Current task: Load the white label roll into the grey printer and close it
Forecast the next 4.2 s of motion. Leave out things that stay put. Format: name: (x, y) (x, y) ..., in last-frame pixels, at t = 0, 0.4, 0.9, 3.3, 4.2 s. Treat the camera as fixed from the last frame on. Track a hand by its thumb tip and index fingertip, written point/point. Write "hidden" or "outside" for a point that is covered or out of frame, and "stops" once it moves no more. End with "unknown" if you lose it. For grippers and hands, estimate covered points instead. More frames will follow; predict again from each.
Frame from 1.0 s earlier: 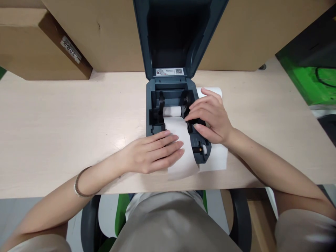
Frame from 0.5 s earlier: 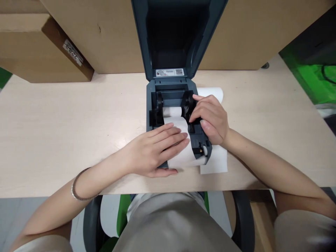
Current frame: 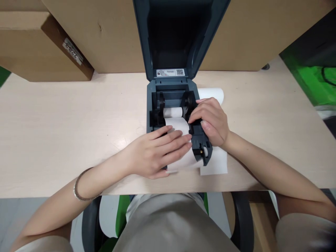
white label roll: (176, 126) (178, 133) (177, 133) (188, 180) (188, 180)
grey printer lid: (177, 36) (177, 36) (177, 36) (179, 119) (179, 118)
left hand: (176, 167)/(190, 146) (174, 182)/(186, 171) (180, 174)/(193, 171) (174, 159)/(179, 153) (175, 176)/(192, 147)
right hand: (202, 122)/(191, 124) (203, 122)/(190, 124) (206, 120)/(193, 123) (212, 168)/(190, 148) (209, 170)/(197, 151)

